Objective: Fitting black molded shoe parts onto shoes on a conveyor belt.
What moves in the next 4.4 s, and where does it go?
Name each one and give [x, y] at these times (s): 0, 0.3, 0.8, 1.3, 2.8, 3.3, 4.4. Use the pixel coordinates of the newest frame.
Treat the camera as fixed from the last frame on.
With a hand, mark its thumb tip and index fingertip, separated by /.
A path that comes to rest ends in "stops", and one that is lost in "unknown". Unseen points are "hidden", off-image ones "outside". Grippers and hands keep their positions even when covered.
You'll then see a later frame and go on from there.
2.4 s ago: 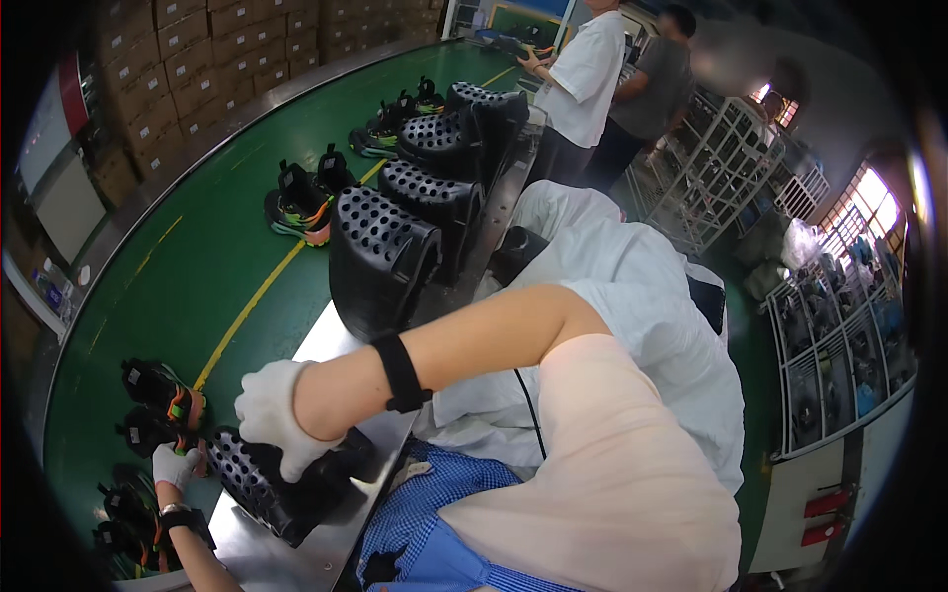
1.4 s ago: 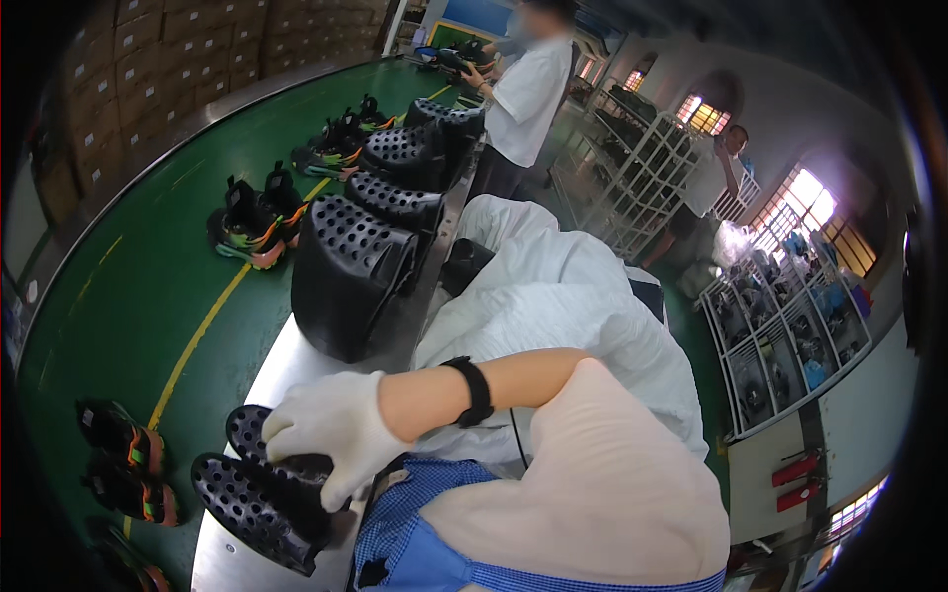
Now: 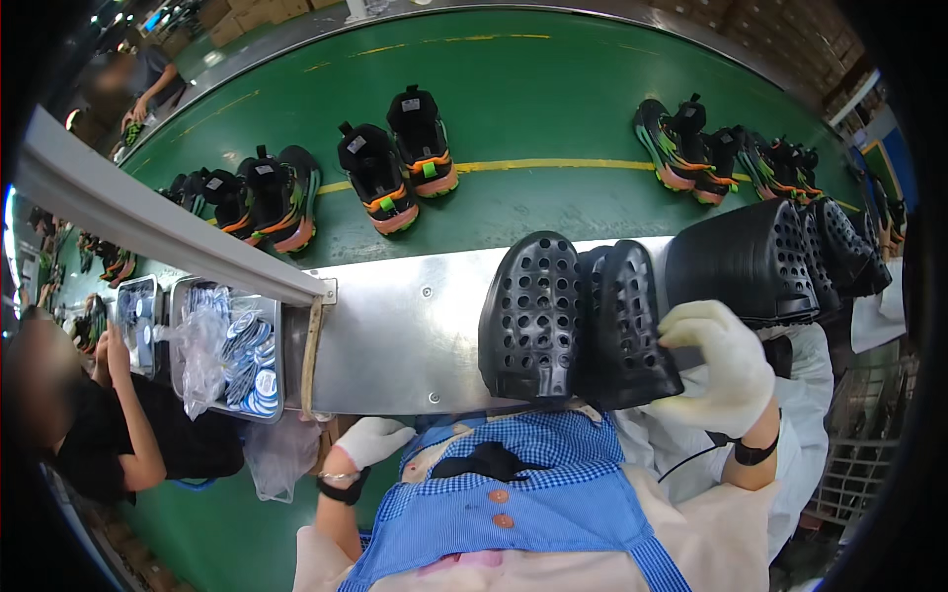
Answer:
black perforated shoe insert: [634, 323] [587, 267] [504, 145] [537, 110] hidden hidden hidden
black sneaker with orange and green trim: [422, 142] [422, 142] [422, 142] [422, 142] [472, 156] [463, 163] [450, 160]
left hand: [410, 427]/[414, 420] [412, 339]/[431, 274] [500, 118]/[510, 117] [477, 151]/[458, 141] [490, 219]/[492, 206] [497, 227]/[486, 223] [487, 221]/[476, 217]
right hand: [655, 399]/[671, 342] [648, 373]/[661, 294] [548, 210]/[550, 148] [578, 131]/[593, 127] [474, 167]/[480, 165] [483, 184]/[484, 180] [458, 163]/[452, 159]

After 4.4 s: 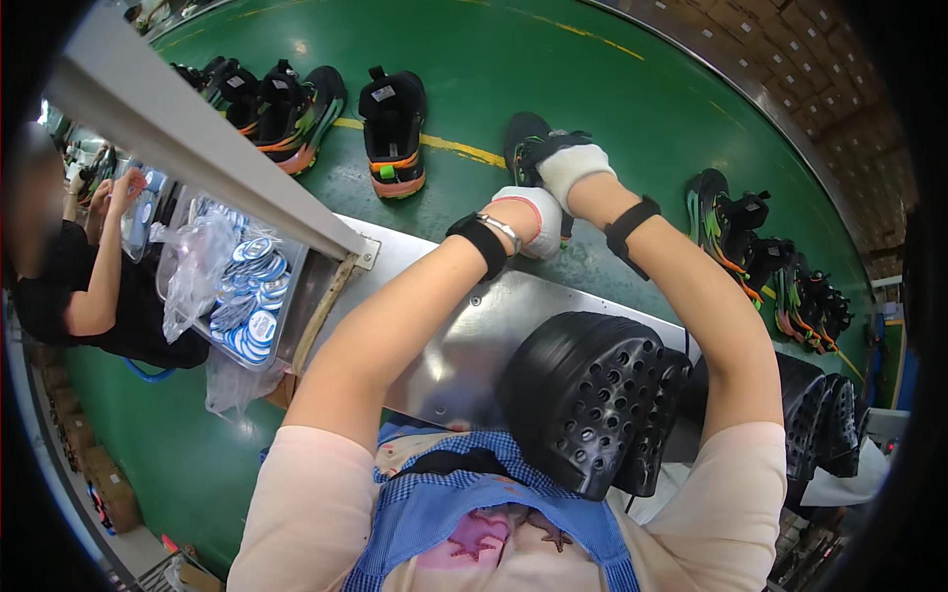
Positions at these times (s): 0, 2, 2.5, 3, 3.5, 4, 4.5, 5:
black perforated shoe insert: [604, 407] [604, 407] [609, 398] [748, 319] [675, 293] [641, 191] [670, 222] hidden
black sneaker with orange and green trim: [536, 163] [387, 94] stops
black sneaker with orange and green trim: [721, 222] [699, 216] [673, 213] [703, 223] [762, 246] [762, 246] [650, 195] [619, 172]
black sneaker with orange and green trim: [763, 266] [741, 249] [736, 249] [728, 248] [718, 247] [707, 246] stops
left hand: [552, 247]/[540, 236] [498, 363]/[523, 313] [556, 473]/[608, 416] [668, 441]/[776, 346] [740, 209]/[757, 154] [653, 55]/[655, 102] [628, 201]/[625, 175] [627, 251]/[616, 228]
right hand: [549, 175]/[543, 166] [685, 245]/[688, 251] [686, 243]/[680, 241] [797, 371]/[765, 331] [754, 328]/[736, 282] [655, 268]/[683, 263] [704, 265]/[710, 264] [637, 190]/[639, 186]

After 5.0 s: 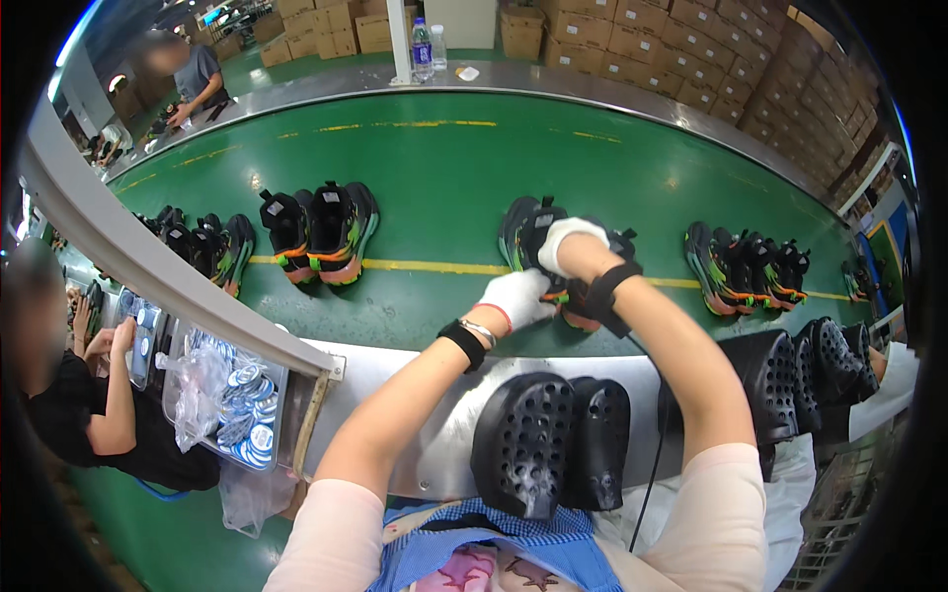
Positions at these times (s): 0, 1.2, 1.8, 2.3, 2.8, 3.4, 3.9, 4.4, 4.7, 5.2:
black perforated shoe insert: [600, 441] [600, 441] [600, 441] [611, 434] [609, 444] [586, 310] [547, 224] [576, 284] [571, 276] hidden
black sneaker with orange and green trim: [530, 244] [523, 246] [497, 251] [494, 262] [500, 261] [477, 262] [458, 263] stops
black sneaker with orange and green trim: [600, 274] [600, 274] [600, 274] [600, 274] [600, 274] [600, 274] [600, 274] [542, 269] [549, 262] [534, 261]
left hand: [558, 310]/[545, 292] [542, 317]/[518, 309] [514, 315]/[506, 298] [508, 325]/[499, 283] [538, 336]/[538, 305] [598, 287]/[630, 262] [531, 221]/[561, 217] [537, 316]/[544, 288] [563, 317]/[556, 305] [560, 329]/[537, 329]
right hand: [550, 253]/[555, 249] [533, 254]/[539, 247] [607, 518]/[610, 462] [602, 498]/[627, 464] [597, 507]/[616, 451] [620, 420]/[643, 342] [582, 284]/[611, 281] [608, 297]/[626, 314] [597, 278]/[612, 287] [532, 278]/[541, 272]

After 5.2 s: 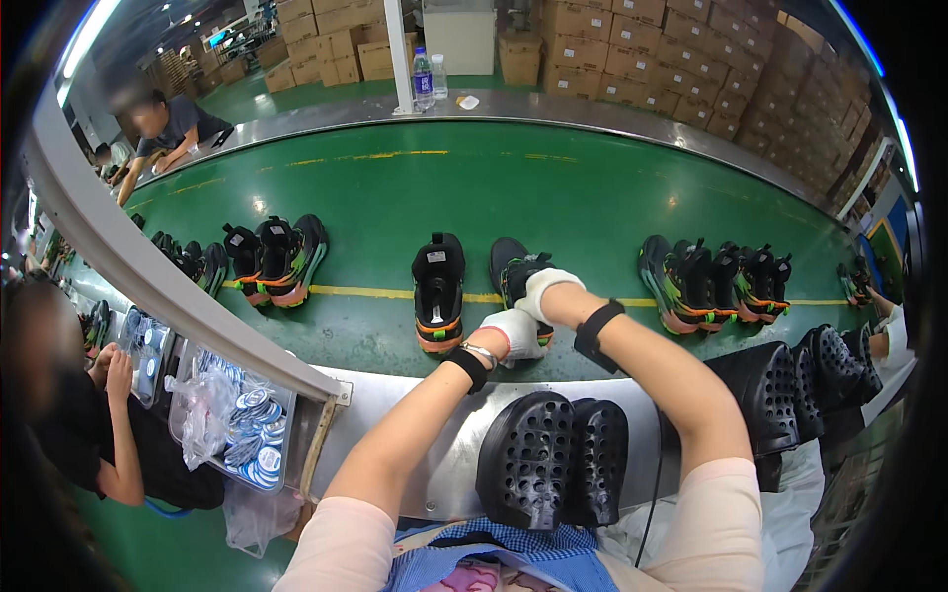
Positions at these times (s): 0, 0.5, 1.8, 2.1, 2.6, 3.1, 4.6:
black perforated shoe insert: [533, 456] [533, 456] [533, 456] [533, 456] [533, 456] [533, 456] [562, 439]
black sneaker with orange and green trim: [437, 292] [437, 292] [423, 274] [417, 276] [399, 276] [391, 273] [360, 279]
black sneaker with orange and green trim: [521, 284] [513, 281] [474, 280] [474, 285] [459, 281] [453, 281] [403, 278]
black sneaker with orange and green trim: [677, 284] [677, 284] [671, 274] [662, 278] [622, 275] [641, 315] [641, 315]
black sneaker with orange and green trim: [720, 287] [720, 287] [716, 285] [716, 273] [659, 279] [686, 319] [686, 319]
left hand: [550, 349]/[528, 349] [545, 347]/[520, 347] [487, 330]/[470, 303] [481, 338]/[472, 318] [468, 339]/[461, 319] [463, 337]/[452, 312] [543, 339]/[535, 305]
right hand: [520, 300]/[530, 294] [526, 295]/[521, 291] [651, 291]/[655, 296] [696, 279]/[703, 277] [636, 280]/[639, 278] [569, 352]/[578, 340] [586, 501]/[593, 440]

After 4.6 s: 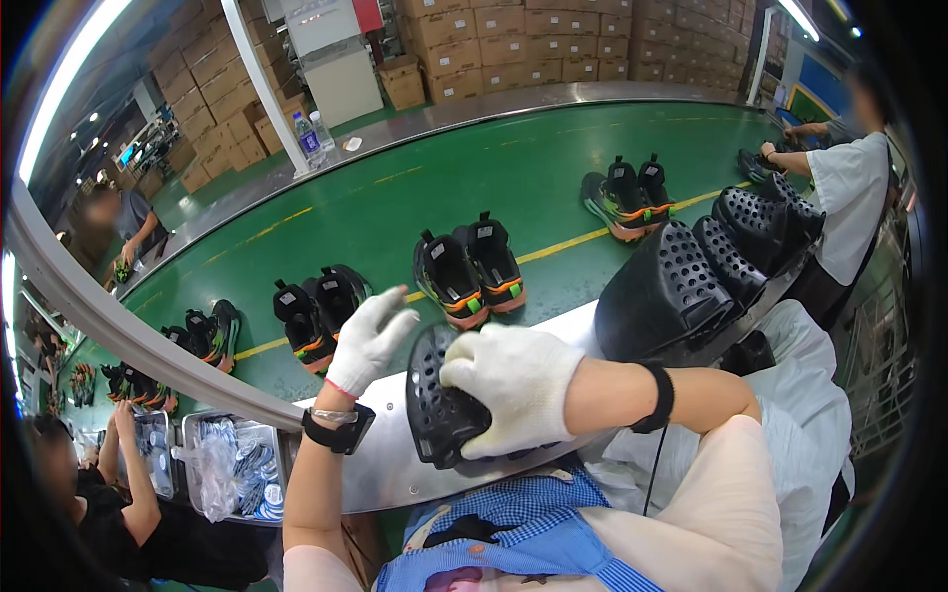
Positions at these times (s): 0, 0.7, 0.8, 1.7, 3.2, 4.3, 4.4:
black perforated shoe insert: [441, 392] [376, 286] [379, 281] hidden hidden hidden hidden
black sneaker with orange and green trim: [449, 278] [449, 278] [449, 278] [403, 282] [392, 286] [387, 295] [385, 294]
left hand: [409, 317]/[401, 294] [331, 238]/[338, 233] [338, 229]/[340, 230] [450, 321]/[444, 305] [444, 336]/[439, 328] [461, 319]/[458, 306] [462, 318]/[457, 304]
right hand: [475, 440]/[460, 383] [400, 316]/[424, 280] [403, 307]/[424, 275] [422, 273]/[433, 266] [424, 286]/[428, 285] [402, 290]/[410, 278] [401, 291]/[409, 279]

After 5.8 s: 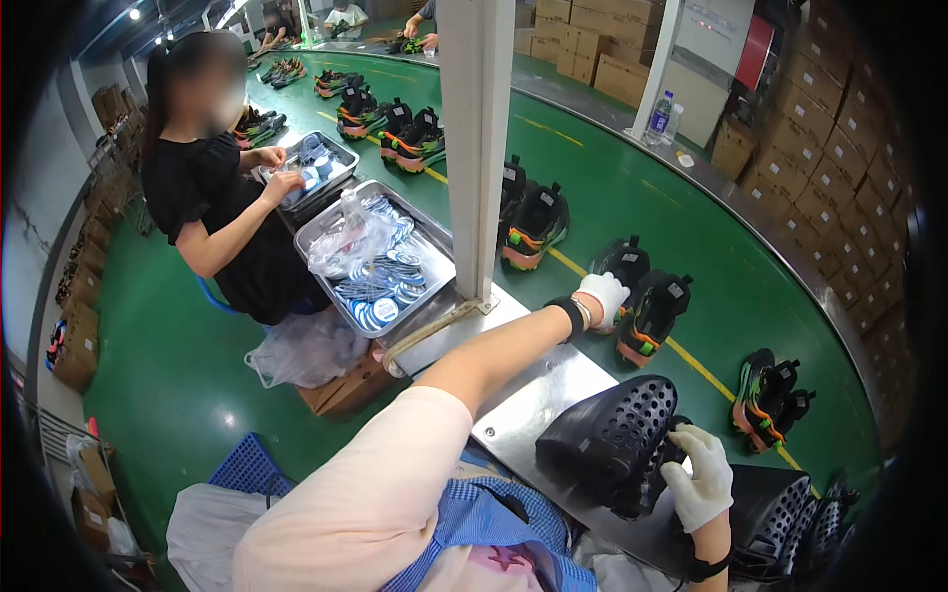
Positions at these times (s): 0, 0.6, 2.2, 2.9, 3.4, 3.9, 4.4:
black perforated shoe insert: [662, 466] [662, 466] [667, 284] [673, 320] [636, 313] hidden hidden
black sneaker with orange and green trim: [618, 277] [619, 277] [576, 243] stops
black sneaker with orange and green trim: [652, 315] [652, 315] [652, 315] [623, 280] [623, 287] [619, 283] [614, 281]
left hand: [611, 330]/[616, 302] [599, 333]/[613, 307] [677, 291]/[685, 274] [609, 333]/[611, 317] [615, 343]/[615, 332] [619, 342]/[609, 333] [610, 341]/[589, 337]
right hand: [669, 471]/[680, 441] [643, 497]/[674, 459] [675, 331]/[695, 307] [685, 332]/[693, 347] [652, 312]/[660, 337] [613, 295]/[624, 303] [620, 292]/[620, 290]

